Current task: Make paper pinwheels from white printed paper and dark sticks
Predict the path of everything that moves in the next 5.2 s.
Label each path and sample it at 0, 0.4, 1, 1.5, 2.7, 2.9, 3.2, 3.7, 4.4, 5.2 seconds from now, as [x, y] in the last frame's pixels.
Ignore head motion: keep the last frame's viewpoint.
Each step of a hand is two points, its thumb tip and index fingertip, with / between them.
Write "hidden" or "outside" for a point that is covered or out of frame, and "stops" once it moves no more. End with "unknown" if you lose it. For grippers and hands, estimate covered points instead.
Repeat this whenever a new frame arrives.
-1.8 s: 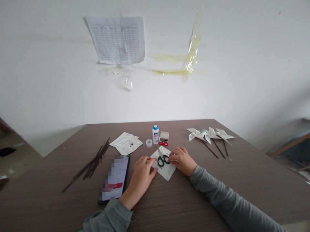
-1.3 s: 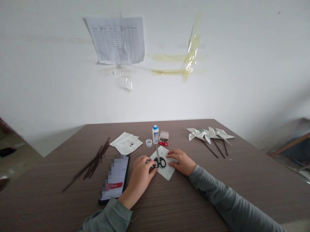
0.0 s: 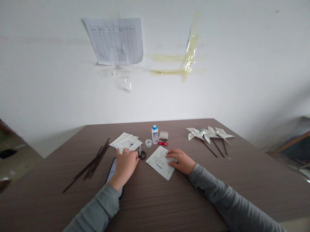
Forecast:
white glue bottle with blue top: [155, 135] [155, 135] [155, 135] [155, 135] [155, 135] [154, 135] [154, 132] [167, 139] [176, 147] [169, 148]
left hand: [135, 158]/[138, 162] [136, 153]/[138, 155] [145, 159]/[149, 158] [151, 167]/[156, 162] [149, 168]/[153, 161] [148, 168]/[153, 161] [149, 168]/[153, 162] [148, 167]/[153, 162] [149, 168]/[156, 161] [149, 166]/[157, 163]
right hand: [169, 163]/[163, 160] [168, 164]/[163, 160] [168, 164]/[163, 159] [167, 165]/[163, 161] [158, 141]/[149, 135] [158, 141]/[148, 134] [160, 138]/[149, 131] [172, 138]/[160, 136] [170, 148]/[168, 139] [163, 155]/[168, 155]

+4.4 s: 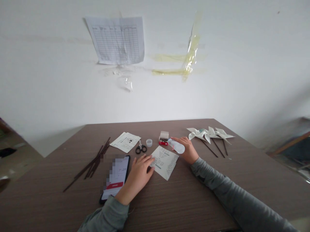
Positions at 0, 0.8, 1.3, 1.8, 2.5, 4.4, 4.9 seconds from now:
white glue bottle with blue top: [177, 146] [170, 147] [169, 149] [168, 149] [168, 149] [175, 144] [176, 142]
right hand: [171, 148]/[169, 139] [164, 154]/[169, 155] [162, 156]/[168, 157] [162, 156]/[168, 157] [162, 156]/[168, 157] [173, 145]/[170, 139] [175, 144]/[174, 146]

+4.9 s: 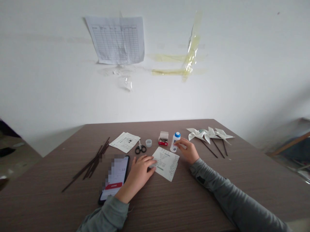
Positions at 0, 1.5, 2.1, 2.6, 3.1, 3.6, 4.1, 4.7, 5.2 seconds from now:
white glue bottle with blue top: [175, 142] [157, 134] [155, 135] stops
right hand: [174, 145]/[174, 146] [155, 135]/[158, 133] [154, 137]/[154, 135] [157, 138]/[155, 133] [168, 163]/[166, 162] [169, 173]/[166, 169] [173, 167]/[166, 167] [169, 166]/[167, 168] [168, 162]/[166, 162]

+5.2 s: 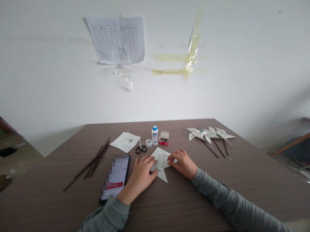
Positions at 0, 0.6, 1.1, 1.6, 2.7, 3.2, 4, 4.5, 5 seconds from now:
right hand: [168, 162]/[166, 162] [168, 162]/[165, 163] [168, 163]/[165, 165] [167, 163]/[165, 165] [167, 165]/[162, 164] [167, 166]/[162, 164] stops

